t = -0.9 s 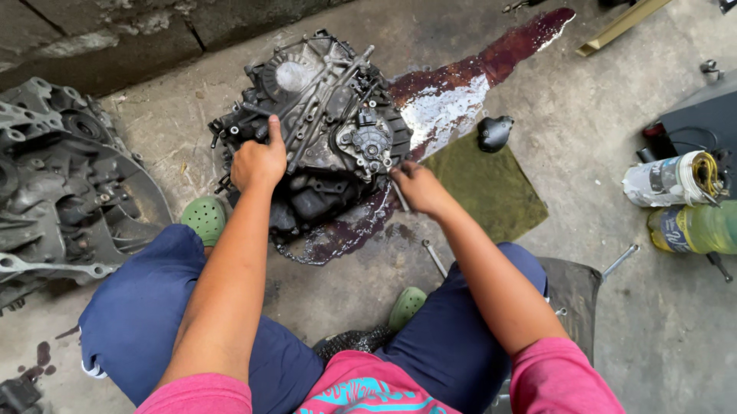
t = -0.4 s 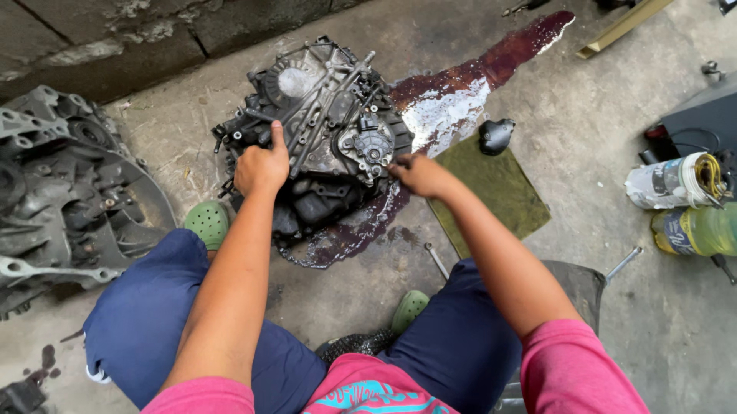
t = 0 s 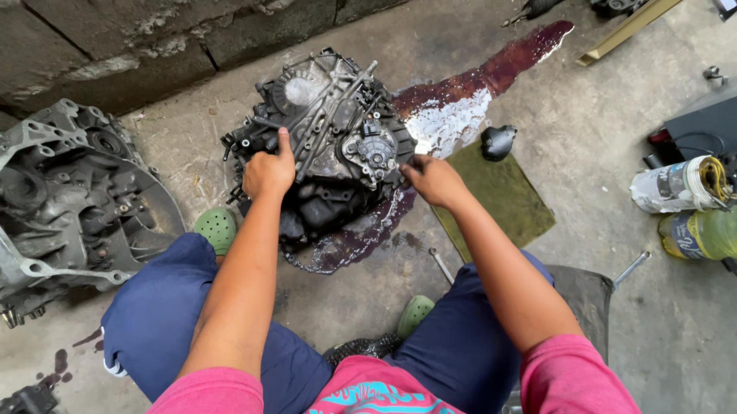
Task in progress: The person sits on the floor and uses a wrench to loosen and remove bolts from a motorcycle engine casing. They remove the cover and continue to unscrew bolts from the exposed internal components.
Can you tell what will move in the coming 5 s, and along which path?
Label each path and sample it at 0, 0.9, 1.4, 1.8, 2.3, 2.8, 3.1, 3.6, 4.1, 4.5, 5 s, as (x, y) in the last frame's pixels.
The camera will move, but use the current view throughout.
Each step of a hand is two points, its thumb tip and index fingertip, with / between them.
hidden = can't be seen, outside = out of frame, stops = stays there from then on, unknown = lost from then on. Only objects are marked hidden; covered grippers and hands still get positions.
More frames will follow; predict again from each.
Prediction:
silver combination wrench: (411, 169) (400, 185) (381, 203) (388, 205) (402, 199) (416, 170) (392, 200) (402, 187) (403, 203) (384, 201) (410, 165)
right hand: (399, 167)/(409, 165) (402, 184)/(417, 167) (386, 188)/(376, 195) (389, 186)/(382, 195) (391, 178)/(391, 184) (413, 171)/(420, 169) (392, 185)/(387, 190) (394, 181)/(398, 182) (402, 181)/(396, 184) (390, 176)/(381, 188) (405, 167)/(410, 162)

